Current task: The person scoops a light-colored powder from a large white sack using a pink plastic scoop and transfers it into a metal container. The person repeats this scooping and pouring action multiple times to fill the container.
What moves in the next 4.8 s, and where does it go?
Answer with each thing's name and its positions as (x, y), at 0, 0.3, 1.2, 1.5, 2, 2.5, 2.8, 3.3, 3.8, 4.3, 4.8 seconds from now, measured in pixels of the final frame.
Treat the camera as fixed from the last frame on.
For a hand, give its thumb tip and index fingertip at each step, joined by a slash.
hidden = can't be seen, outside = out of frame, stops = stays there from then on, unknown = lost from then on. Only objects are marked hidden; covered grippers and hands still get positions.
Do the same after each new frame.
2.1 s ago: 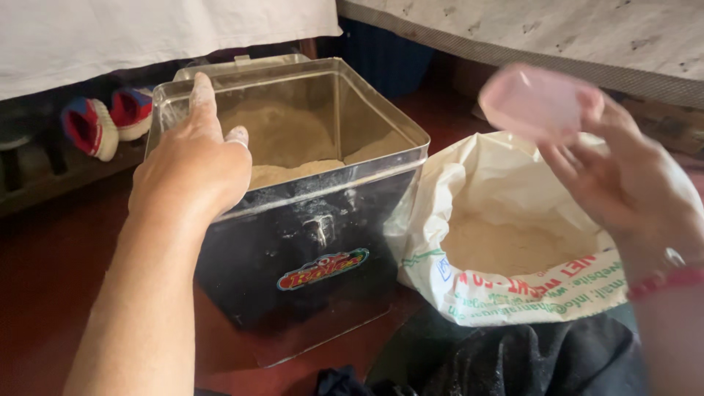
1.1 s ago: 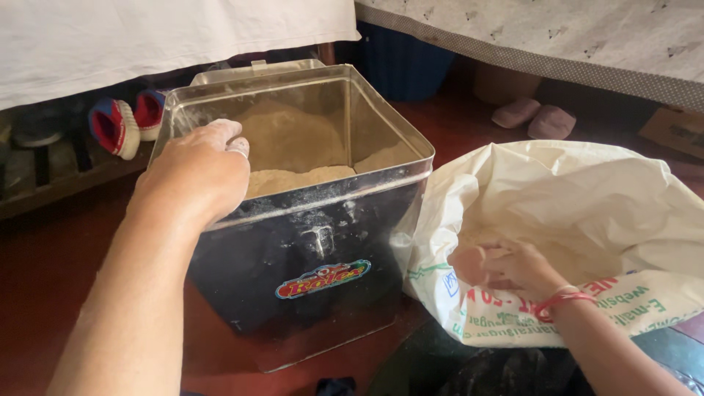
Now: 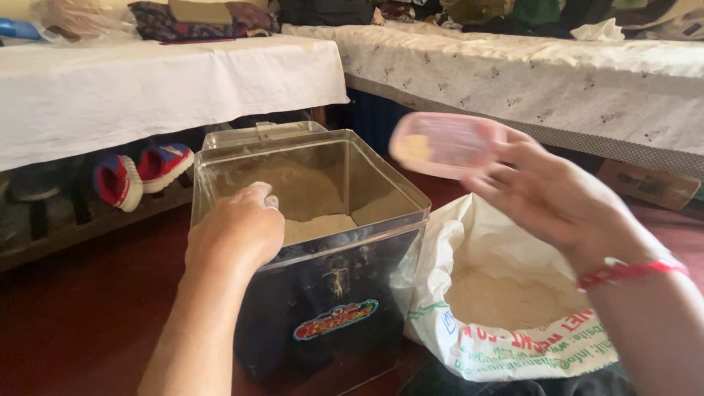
pink plastic scoop: (447, 145) (326, 167) (308, 181) (313, 164) (498, 171) (498, 289) (465, 301) (477, 292) (546, 262) (503, 133) (335, 179)
left hand: (266, 198)/(262, 184) (264, 201)/(254, 182) (259, 209)/(264, 174) (264, 202)/(239, 162) (267, 191)/(241, 161) (273, 196)/(250, 169) (274, 193)/(248, 169) (280, 195)/(255, 175) (275, 197)/(253, 177) (272, 198)/(256, 187) (266, 197)/(241, 174)
right hand: (496, 145)/(480, 135) (350, 172)/(340, 138) (317, 203)/(289, 172) (318, 188)/(295, 148) (543, 190)/(532, 165) (506, 291)/(504, 274) (469, 310)/(466, 288) (497, 285)/(491, 279) (590, 267)/(577, 260) (565, 136)/(540, 128) (346, 181)/(337, 151)

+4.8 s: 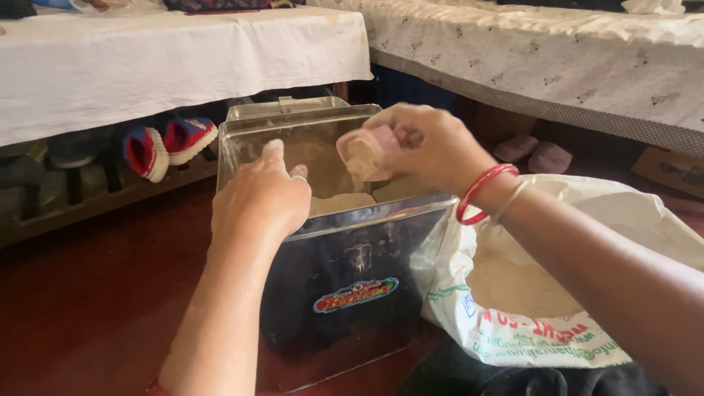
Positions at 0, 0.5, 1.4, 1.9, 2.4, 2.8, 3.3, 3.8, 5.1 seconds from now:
pink plastic scoop: (368, 152) (358, 153) (384, 107) (563, 222) (514, 283) (484, 289) (533, 268) (594, 181) (357, 161)
left hand: (299, 168)/(273, 144) (300, 164)/(271, 104) (303, 172)/(280, 133) (308, 166)/(286, 144) (312, 168)/(288, 145) (303, 167)/(282, 145) (306, 167)/(284, 147) (303, 169)/(285, 151) (296, 176)/(283, 168)
right hand: (379, 154)/(371, 123) (371, 176)/(341, 143) (399, 127)/(397, 77) (608, 230)/(601, 212) (524, 285)/(522, 266) (498, 292)/(491, 275) (570, 269)/(557, 262) (656, 185)/(639, 176) (363, 177)/(342, 156)

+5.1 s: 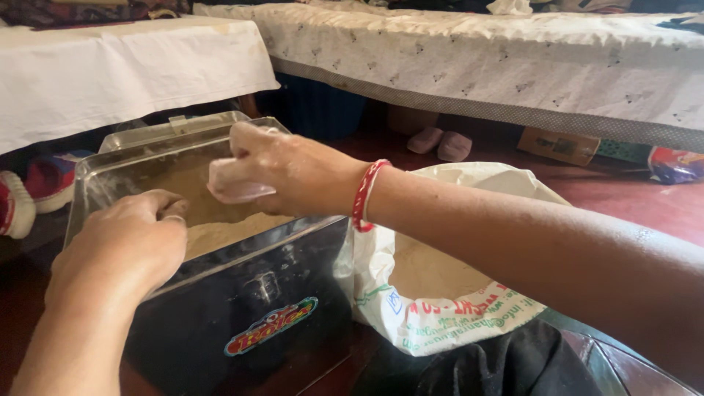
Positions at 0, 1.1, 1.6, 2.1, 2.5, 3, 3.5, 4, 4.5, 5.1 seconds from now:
pink plastic scoop: (238, 185) (469, 192) (481, 253) (467, 265) (474, 247) (496, 186) (335, 103) (263, 156) (254, 164) (275, 129)
left hand: (175, 210)/(165, 201) (259, 201)/(245, 204) (267, 199)/(254, 203) (269, 200)/(258, 204) (266, 203)/(257, 206) (254, 195)/(248, 199) (245, 197)/(232, 193) (232, 201)/(210, 185) (229, 204)/(196, 150) (239, 194)/(197, 157)
right hand: (250, 200)/(217, 183) (508, 193)/(496, 173) (477, 256)/(476, 241) (467, 268)/(465, 256) (499, 236)/(497, 234) (538, 177)/(532, 172) (382, 85)/(372, 81) (255, 173)/(248, 141) (268, 182)/(240, 156) (287, 135)/(282, 97)

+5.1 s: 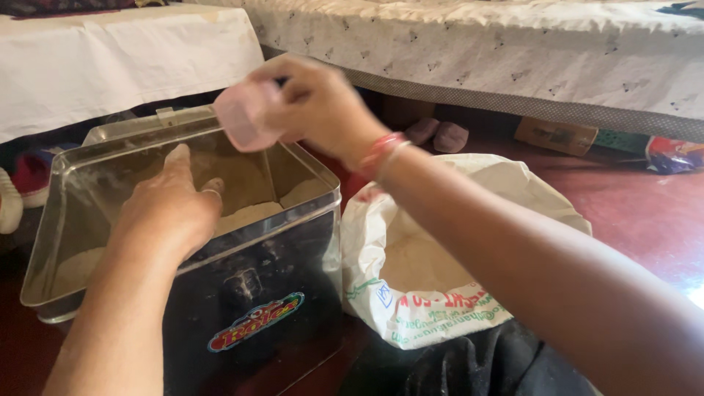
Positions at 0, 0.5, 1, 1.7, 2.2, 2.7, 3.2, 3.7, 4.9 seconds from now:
pink plastic scoop: (251, 114) (442, 137) (462, 244) (443, 262) (424, 265) (411, 270) (424, 256) (474, 218) (237, 165)
left hand: (216, 184)/(171, 145) (213, 177)/(174, 142) (221, 176)/(187, 146) (212, 177)/(182, 152) stops
right hand: (263, 121)/(258, 81) (481, 137)/(474, 122) (464, 248)/(466, 236) (431, 255)/(442, 245) (418, 264)/(421, 255) (412, 277)/(412, 257) (447, 250)/(439, 244) (517, 219)/(509, 215) (229, 179)/(228, 146)

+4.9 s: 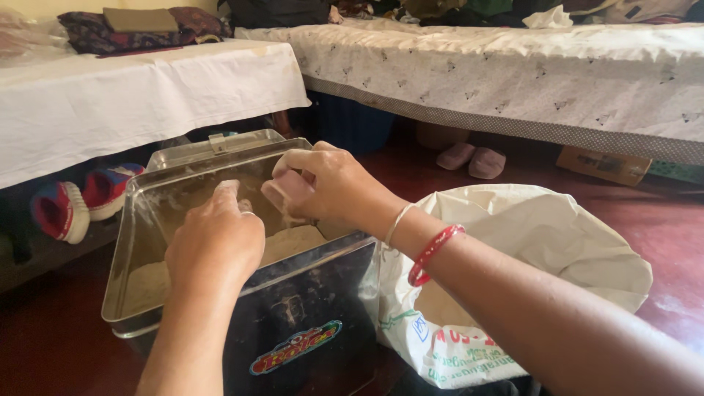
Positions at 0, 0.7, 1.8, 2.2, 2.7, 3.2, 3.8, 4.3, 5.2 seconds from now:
pink plastic scoop: (288, 190) (280, 197) (274, 199) (276, 197) (277, 195) (282, 197) (362, 135) (494, 256) (478, 291)
left hand: (240, 208)/(230, 183) (236, 213)/(218, 171) (235, 219)/(237, 183) (234, 220)/(234, 180) (236, 215)/(241, 179) (237, 222)/(246, 183) (250, 209)/(227, 170) (251, 198)/(229, 171) (256, 198)/(231, 178)
right hand: (280, 203)/(281, 173) (286, 214)/(283, 206) (278, 227)/(256, 189) (280, 226)/(259, 189) (283, 220)/(264, 184) (283, 220)/(269, 186) (373, 159)/(385, 115) (514, 256)/(519, 241) (471, 283)/(478, 277)

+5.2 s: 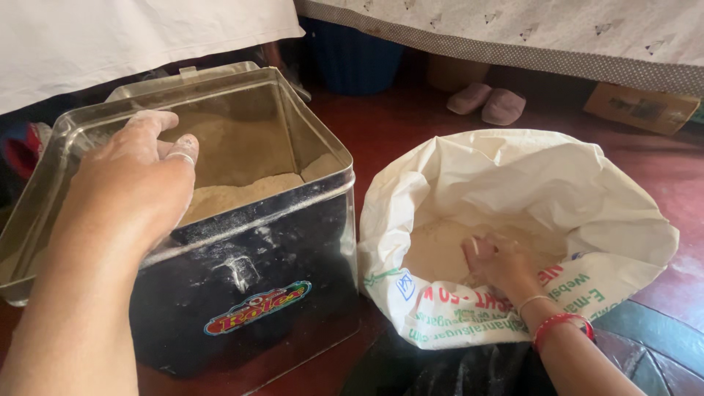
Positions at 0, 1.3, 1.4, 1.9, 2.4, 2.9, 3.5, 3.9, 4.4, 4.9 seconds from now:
pink plastic scoop: (477, 255) (491, 247) (493, 248) (466, 244) (450, 257) (457, 230) (508, 134) (244, 31) (210, 85) (201, 131)
left hand: (186, 141)/(160, 116) (192, 140)/(181, 117) (192, 137)/(184, 117) (202, 144)/(191, 113) (207, 137)/(189, 117) (207, 141)/(194, 120) (157, 121)/(179, 116) (162, 135)/(184, 128) (160, 156)/(177, 127) (144, 152)/(172, 111)
right hand: (470, 246)/(480, 239) (507, 251)/(511, 238) (501, 250)/(502, 235) (477, 250)/(460, 230) (450, 261)/(452, 248) (489, 228)/(476, 224) (571, 132)/(545, 128) outside/(287, 1) (238, 122)/(187, 65) (235, 161)/(172, 128)

